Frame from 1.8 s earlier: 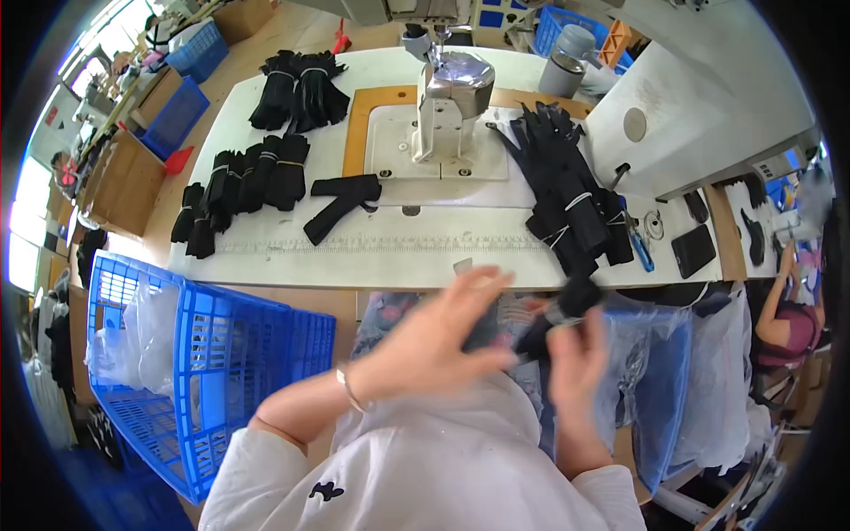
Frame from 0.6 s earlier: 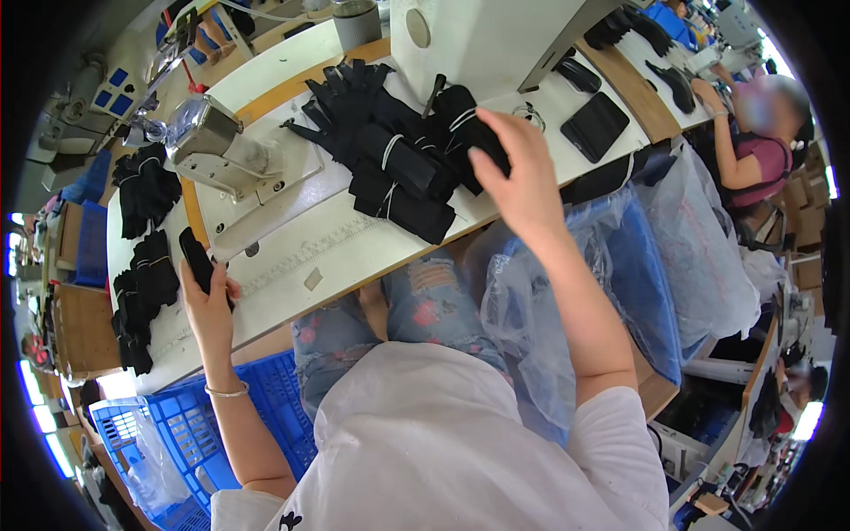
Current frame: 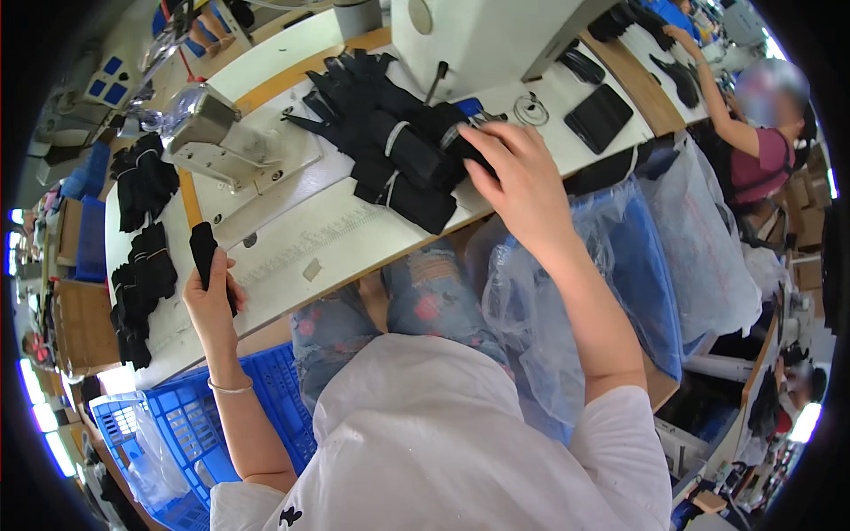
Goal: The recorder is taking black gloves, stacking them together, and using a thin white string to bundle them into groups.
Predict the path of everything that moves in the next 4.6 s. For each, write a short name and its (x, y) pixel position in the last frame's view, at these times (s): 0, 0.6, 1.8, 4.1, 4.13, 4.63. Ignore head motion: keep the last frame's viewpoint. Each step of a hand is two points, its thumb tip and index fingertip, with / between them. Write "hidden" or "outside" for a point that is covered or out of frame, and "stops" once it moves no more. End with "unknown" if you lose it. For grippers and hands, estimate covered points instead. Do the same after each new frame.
few loose black fabric strips: (209, 259) (495, 325) (523, 333) (176, 282) (178, 279) (163, 303)
large tied bundle of black strips: hidden hidden hidden (276, 231) (275, 233) (259, 266)
clear plastic bag: (534, 312) (552, 308) hidden (573, 301) stops
left hand: (218, 250)/(227, 264) (499, 335)/(510, 313) (518, 334)/(536, 311) (193, 278)/(196, 274) (195, 277)/(194, 273) (248, 307)/(191, 259)
right hand: (474, 166)/(472, 132) (524, 371)/(515, 365) (449, 153)/(439, 137) (260, 267)/(270, 203) (259, 270)/(270, 203) (258, 307)/(262, 207)

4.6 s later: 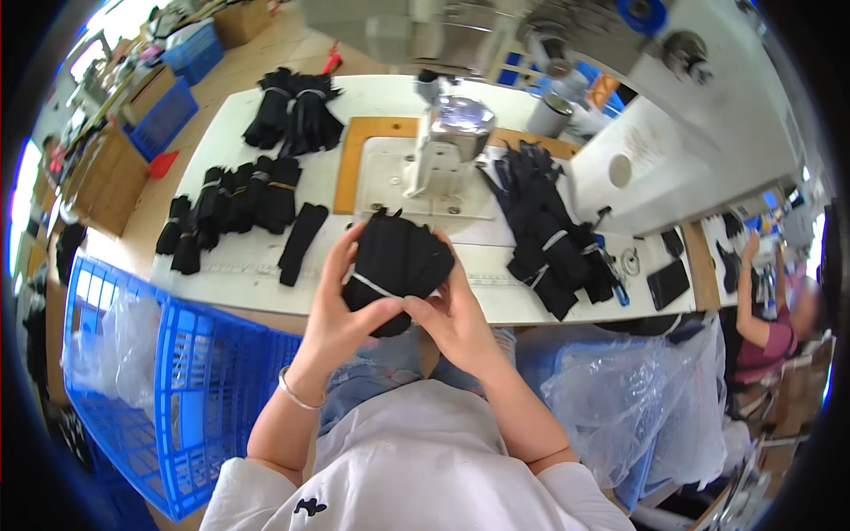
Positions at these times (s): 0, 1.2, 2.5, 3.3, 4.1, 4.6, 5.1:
small tied bundle of black strips: (592, 262) (642, 275) hidden hidden hidden hidden hidden
small tied bundle of black strips: (541, 280) (545, 301) (603, 350) hidden hidden hidden hidden
small tied bundle of black strips: (563, 252) (563, 252) (619, 329) hidden hidden hidden hidden
large tied bundle of black strips: (394, 269) (338, 240) (338, 240) (338, 240) (338, 240) (351, 238) (390, 266)
clear plastic bag: (608, 405) (608, 405) (609, 398) (585, 410) (598, 389) stops
left hand: (398, 301)/(357, 225) (522, 298)/(548, 283) (576, 350)/(630, 315) (536, 409)/(553, 388) (530, 359)/(554, 328) (369, 281)/(341, 243) (396, 289)/(374, 242)
right hand: (410, 306)/(452, 231) (639, 293)/(640, 277) (598, 390)/(590, 388) (627, 419)/(647, 414) (655, 378)/(669, 351) (382, 267)/(403, 213) (399, 314)/(446, 220)

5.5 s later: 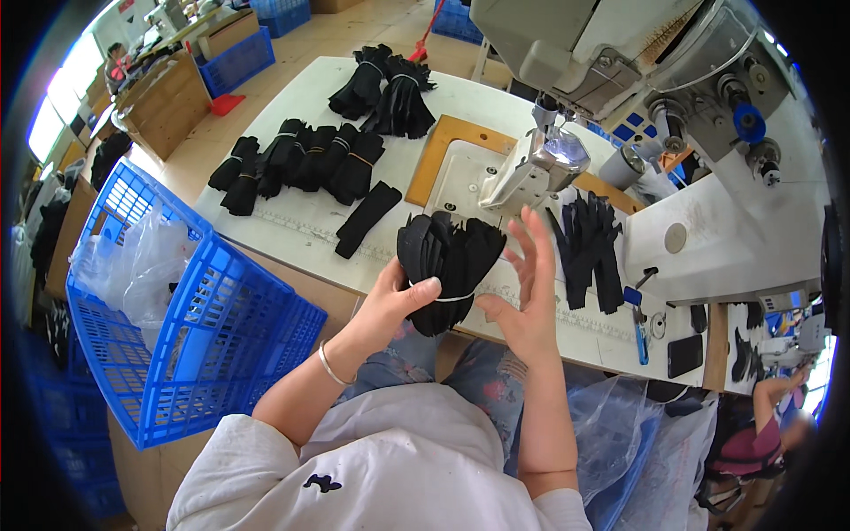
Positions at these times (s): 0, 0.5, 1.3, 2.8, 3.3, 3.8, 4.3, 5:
large tied bundle of black strips: (448, 269) (434, 265) (413, 216) (431, 208) stops
untied stack of black strips: hidden hidden (524, 251) (524, 327) (521, 300) (509, 313) (496, 336) (489, 328)
left hand: (437, 282)/(435, 252) (427, 268)/(427, 241) (427, 233)/(391, 195) (512, 284)/(510, 299) (534, 313)/(537, 298) (518, 340)/(521, 330) (501, 333)/(513, 333) (507, 345)/(507, 318)
right hand: (471, 303)/(526, 217) (479, 309)/(473, 278) (532, 260)/(543, 242) (536, 327)/(537, 307) (528, 298)/(527, 267) (511, 317)/(529, 286) (512, 329)/(532, 308) (560, 340)/(564, 327)

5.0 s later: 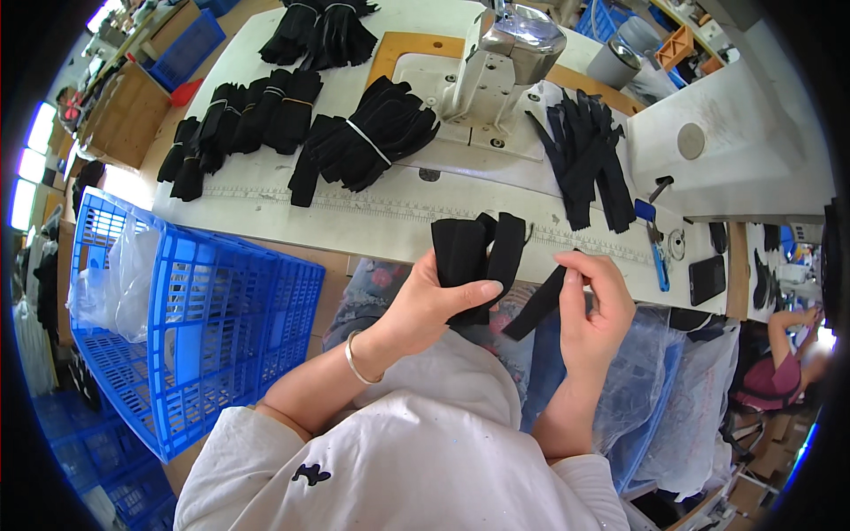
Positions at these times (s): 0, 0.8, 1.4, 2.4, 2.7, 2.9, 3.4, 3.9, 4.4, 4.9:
untied stack of black strips: (471, 265) (480, 275) (483, 278) (498, 292) (518, 312) (512, 302) (512, 309) (502, 312) stops
thin untied stack of black strips: hidden hidden hidden hidden (480, 275) (488, 271) (487, 272) (494, 264) stops
left hand: (496, 285)/(494, 250) (498, 280)/(510, 255) (502, 292)/(505, 270) (496, 277)/(510, 272) (478, 259)/(509, 264) (483, 267)/(509, 258) (472, 257)/(511, 245) (474, 266)/(513, 251) stops
right hand: (562, 272)/(565, 256) (571, 268)/(573, 241) (540, 281)/(549, 239) (530, 276)/(541, 263) (530, 291)/(537, 248) (516, 286)/(524, 242) (521, 288)/(533, 261) (514, 285)/(529, 261) (514, 291)/(519, 270) (511, 294)/(516, 256)

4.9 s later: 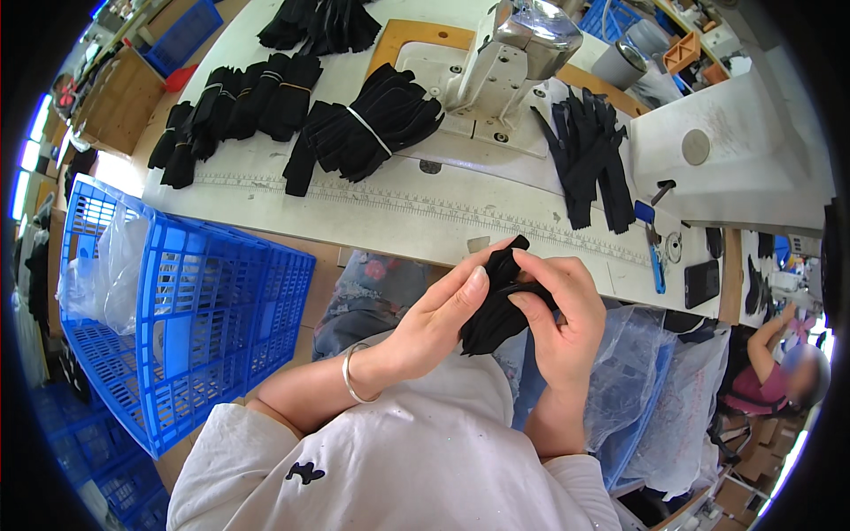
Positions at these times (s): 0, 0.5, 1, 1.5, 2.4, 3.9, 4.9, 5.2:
untied stack of black strips: (502, 312) (501, 312) (502, 308) (528, 292) (520, 223) stops
thin untied stack of black strips: (501, 265) (502, 265) (497, 264) (452, 259) (473, 272) (478, 272) (489, 285) (501, 291)
left hand: (477, 270)/(513, 245) (475, 269)/(513, 251) (475, 268)/(509, 239) (458, 240)/(476, 234) (468, 258)/(499, 262) (481, 269)/(506, 256) (467, 260)/(506, 257) (480, 283)/(507, 256)
right hand: (512, 293)/(521, 255) (508, 291)/(521, 260) (513, 293)/(525, 264) (543, 265)/(554, 235) (489, 274)/(510, 241) (515, 279)/(526, 258) (512, 298)/(523, 278) (508, 304)/(521, 279)

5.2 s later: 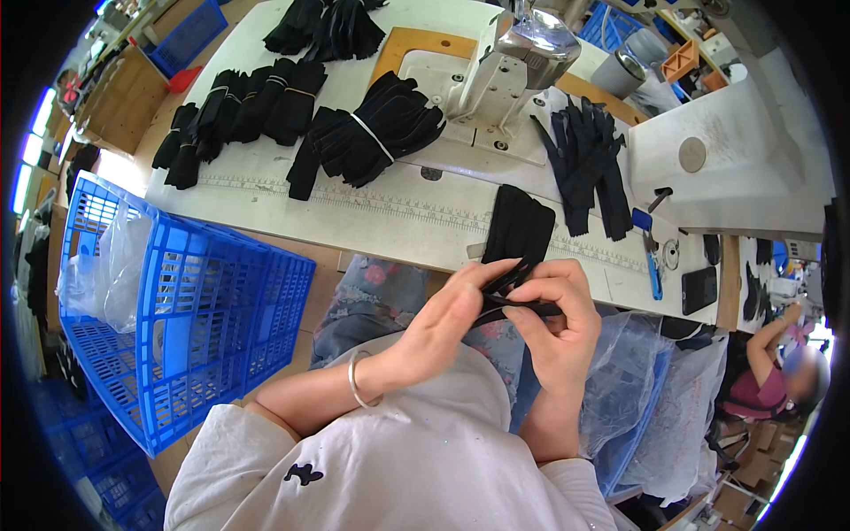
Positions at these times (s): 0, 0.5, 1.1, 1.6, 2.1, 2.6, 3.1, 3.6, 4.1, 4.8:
thin untied stack of black strips: (499, 296) (508, 302) (501, 308) (510, 306) (512, 307) (516, 308) (527, 312) (513, 317) (500, 305) (499, 302)
left hand: (479, 287)/(505, 262) (494, 285)/(512, 271) (475, 264)/(512, 270) (472, 265)/(509, 265) (478, 271)/(516, 270) (490, 293)/(504, 281) (511, 298)/(534, 311) (529, 337)/(522, 342) (520, 341)/(513, 307) (521, 352)/(519, 316)
right hand: (506, 308)/(519, 284) (517, 303)/(528, 262) (518, 291)/(532, 274) (524, 296)/(535, 279) (520, 302)/(531, 284) (520, 297)/(532, 281) (532, 294)/(543, 270) (528, 289)/(522, 260) (503, 315)/(513, 288) (497, 299)/(507, 278)

